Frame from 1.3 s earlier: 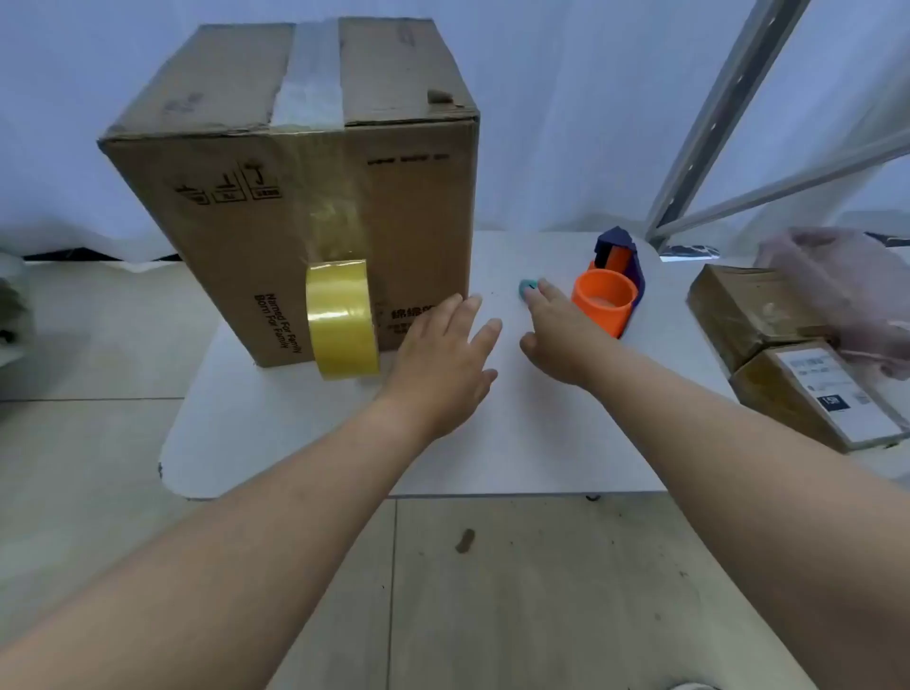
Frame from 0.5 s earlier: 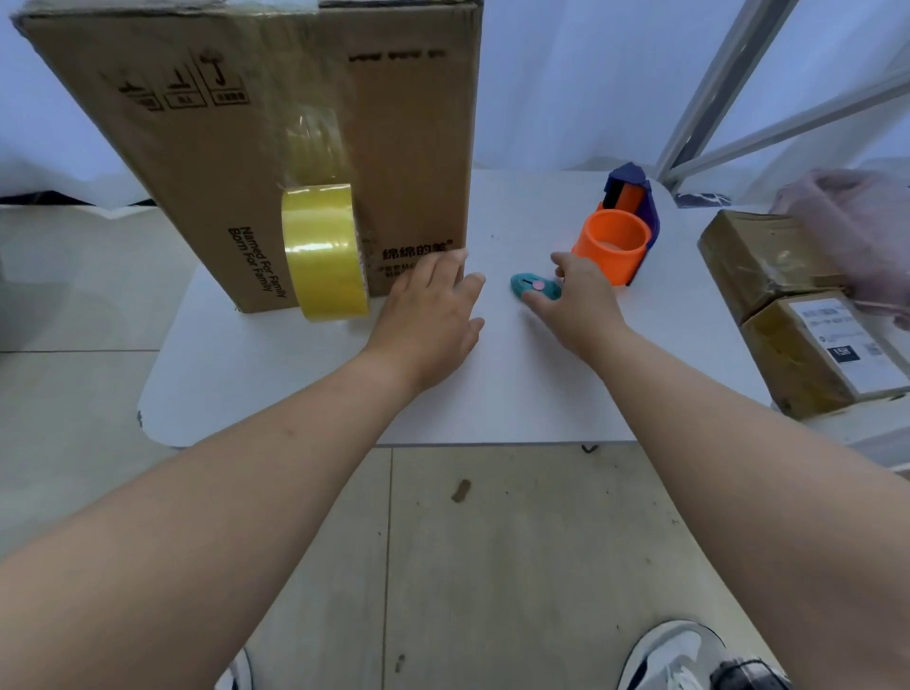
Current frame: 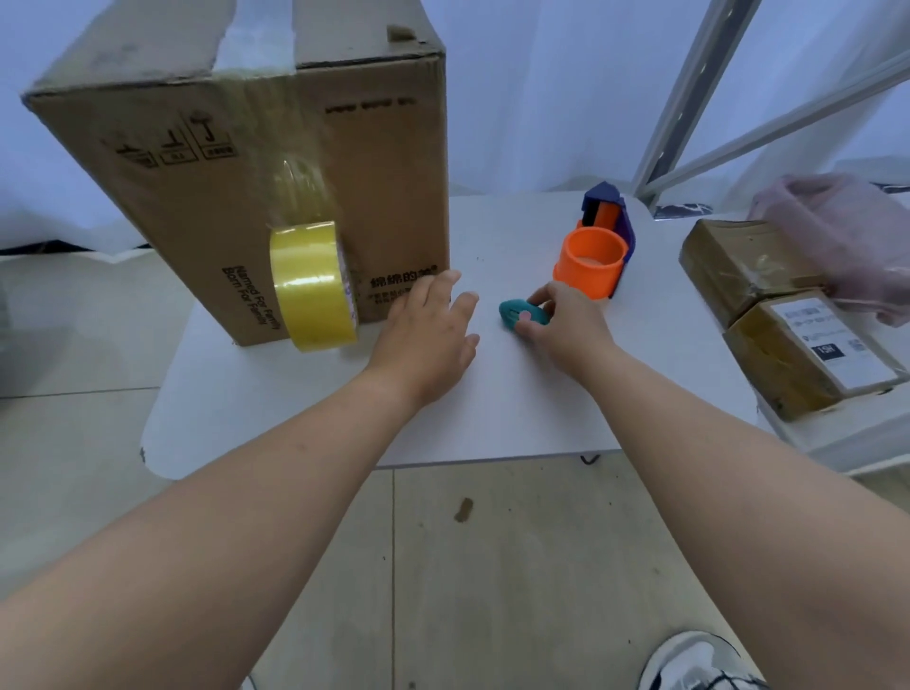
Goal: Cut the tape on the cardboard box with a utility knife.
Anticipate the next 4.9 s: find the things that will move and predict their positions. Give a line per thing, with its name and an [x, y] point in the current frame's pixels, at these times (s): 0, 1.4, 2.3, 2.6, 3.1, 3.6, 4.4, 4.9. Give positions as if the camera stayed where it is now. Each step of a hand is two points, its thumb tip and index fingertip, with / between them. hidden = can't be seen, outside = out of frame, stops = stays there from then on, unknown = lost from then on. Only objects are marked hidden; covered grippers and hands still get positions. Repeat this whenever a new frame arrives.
yellowish packing tape roll: [313, 286] [313, 286] [313, 286] [313, 286] [313, 327] [307, 335] [305, 351] [296, 342]
small teal utility knife: [523, 314] [355, 205] [345, 247] [403, 206] [324, 182] [299, 209] [291, 212] [311, 207]
left hand: [477, 327]/[470, 285] [233, 206]/[67, 144] [273, 253]/[79, 164] [198, 209]/[72, 138] [296, 231]/[291, 242] [288, 234]/[285, 243] [300, 252]/[295, 260] [280, 264]/[265, 243]
right hand: [520, 312]/[530, 302] [353, 205]/[367, 205] [331, 243]/[358, 242] [389, 203]/[409, 191] [326, 188]/[321, 156] [302, 209]/[301, 191] [291, 211]/[302, 194] [309, 213]/[285, 168]

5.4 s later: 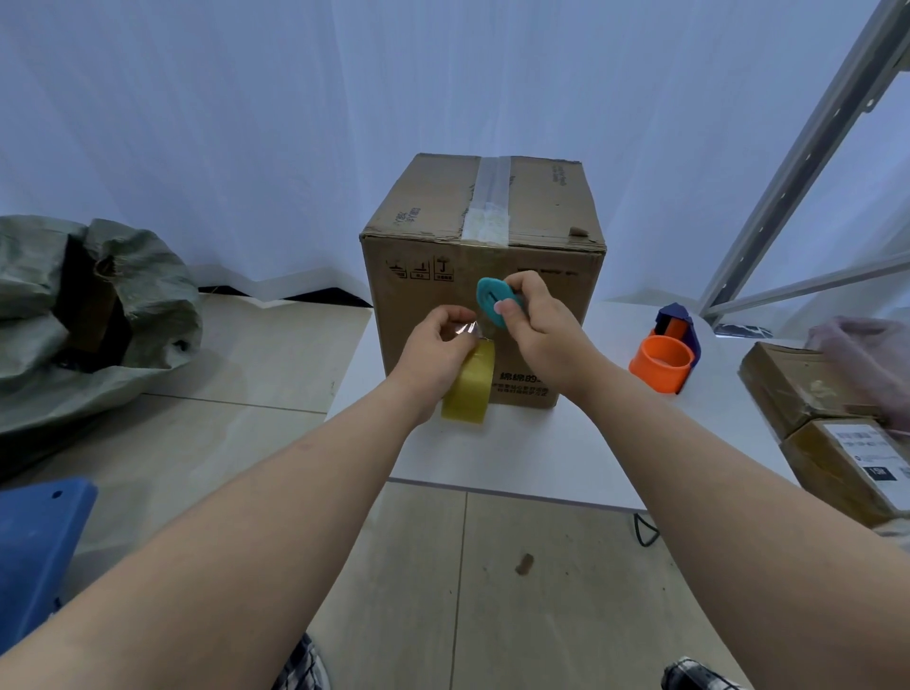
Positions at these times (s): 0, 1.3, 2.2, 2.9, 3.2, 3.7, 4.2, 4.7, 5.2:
yellowish packing tape roll: [469, 380] [467, 379] [466, 408] [459, 408] [456, 410] [454, 408] [450, 404] stops
small teal utility knife: [498, 300] [493, 292] [502, 325] [481, 331] [472, 333] [491, 336] [494, 334] [497, 334] [499, 339]
left hand: [478, 329]/[477, 310] [473, 331]/[454, 325] [465, 356]/[462, 352] [464, 337]/[462, 352] [464, 339]/[462, 355] [466, 343]/[463, 356] [463, 340]/[464, 352] stops
right hand: [499, 301]/[494, 289] [495, 290]/[492, 284] [502, 328]/[488, 304] [477, 332]/[478, 323] [471, 337]/[471, 324] [484, 338]/[484, 327] [485, 335]/[484, 327] [485, 336]/[486, 327] [489, 341]/[491, 335]

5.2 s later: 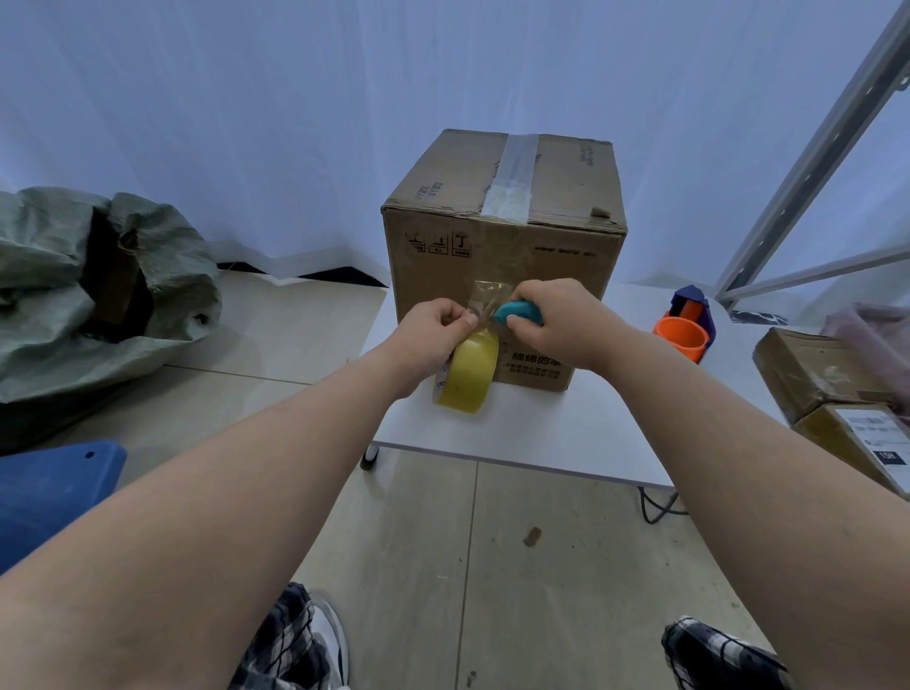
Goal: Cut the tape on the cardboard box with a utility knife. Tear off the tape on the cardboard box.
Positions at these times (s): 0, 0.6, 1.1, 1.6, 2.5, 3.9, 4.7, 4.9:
yellowish packing tape roll: [468, 370] [458, 376] [462, 386] [468, 393] [484, 419] [496, 416] [488, 409] [488, 409]
small teal utility knife: [518, 313] [523, 321] [527, 317] [495, 312] [519, 310] [526, 302] [609, 408] [604, 413]
left hand: [477, 313]/[477, 323] [467, 319]/[466, 330] [472, 326]/[471, 337] [465, 335]/[465, 345] [508, 400]/[508, 379] [513, 428]/[511, 417] [482, 308]/[469, 316] [488, 309]/[473, 316]
right hand: [507, 314]/[510, 309] [513, 329]/[515, 321] [513, 320]/[516, 317] [487, 309]/[484, 302] [509, 309]/[504, 304] [515, 303]/[512, 300] [598, 407]/[607, 400] [596, 414]/[602, 402]

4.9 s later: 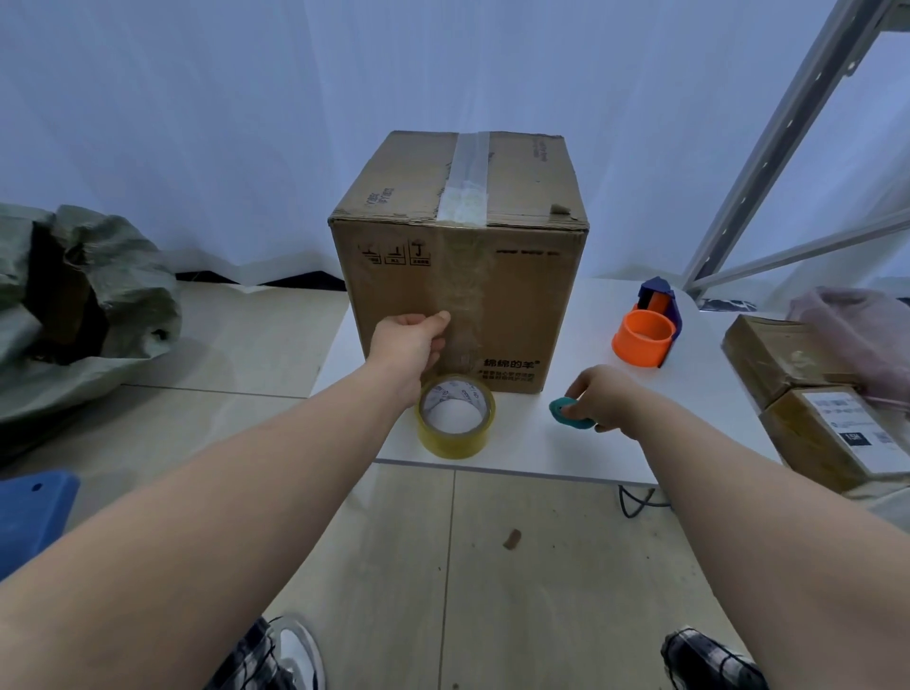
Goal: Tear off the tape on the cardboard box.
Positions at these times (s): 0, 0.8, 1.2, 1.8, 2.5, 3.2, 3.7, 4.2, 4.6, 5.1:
large brown cardboard box: [459, 255] [459, 255] [459, 255] [459, 255] [459, 255] [459, 255] [461, 243] [412, 216] [411, 226] [411, 226]
small teal utility knife: [572, 413] [562, 438] stops
left hand: [447, 312]/[434, 320] [448, 312]/[451, 318] [426, 272]/[390, 209] [453, 278]/[431, 199] [471, 249]/[470, 189] [487, 244]/[479, 193] [470, 260]/[466, 205] [413, 190]/[415, 164] [446, 227]/[440, 172] [485, 409]/[470, 387]
right hand: [564, 414]/[570, 401] [485, 315]/[497, 342] [457, 265]/[486, 192] [457, 310]/[482, 221] [517, 263]/[512, 205] [515, 257]/[509, 205] [504, 267]/[502, 207] [464, 228]/[441, 171] [508, 267]/[484, 219] [578, 421]/[568, 392]

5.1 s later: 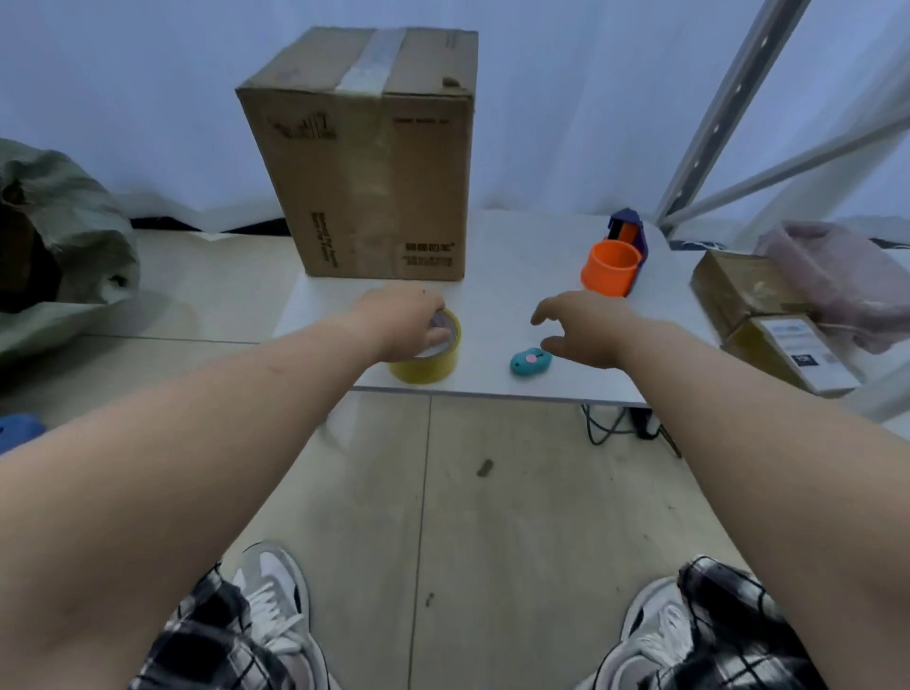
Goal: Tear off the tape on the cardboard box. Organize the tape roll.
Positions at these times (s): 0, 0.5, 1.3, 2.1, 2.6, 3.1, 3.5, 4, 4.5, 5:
yellowish packing tape roll: [425, 349] [456, 342] [518, 289] [498, 268] [510, 269] [504, 261] [497, 265] [488, 272] [491, 265] [484, 273]
left hand: [449, 330]/[436, 312] [485, 327]/[497, 286] [529, 271]/[540, 232] [503, 225]/[500, 212] [516, 226]/[523, 240] [519, 248]/[504, 271] [520, 241]/[512, 258] [513, 249]/[502, 264] [509, 259]/[505, 264] [510, 261]/[511, 260]
right hand: [541, 340]/[533, 315] [550, 368]/[526, 356] [529, 270]/[540, 268] [483, 264]/[511, 214] [518, 236]/[531, 228] [501, 277]/[512, 213] [486, 277]/[510, 218] [481, 282]/[503, 230] [486, 275]/[510, 230] [515, 252]/[508, 234]

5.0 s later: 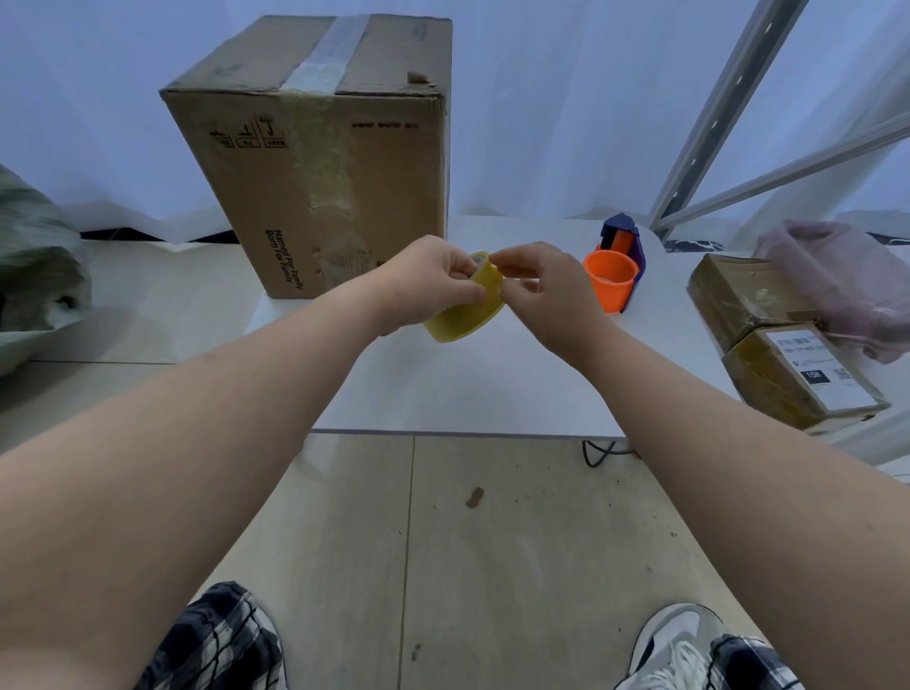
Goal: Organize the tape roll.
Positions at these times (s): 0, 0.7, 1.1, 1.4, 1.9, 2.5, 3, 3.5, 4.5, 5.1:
left hand: [492, 288]/[494, 285] [490, 303]/[489, 306] [492, 287]/[498, 288] [494, 280]/[487, 290] [482, 280]/[465, 292] [486, 284]/[488, 269] [488, 269]/[487, 260] [488, 269]/[485, 257] [491, 285]/[489, 282] [491, 270]/[482, 269]
right hand: [499, 277]/[490, 256] [511, 284]/[509, 276] [505, 267]/[502, 264] [535, 257]/[529, 262] [510, 266]/[523, 271] [520, 252]/[542, 220] [510, 262]/[513, 245] [510, 260]/[507, 261] [499, 279]/[511, 248] [515, 261]/[492, 255]

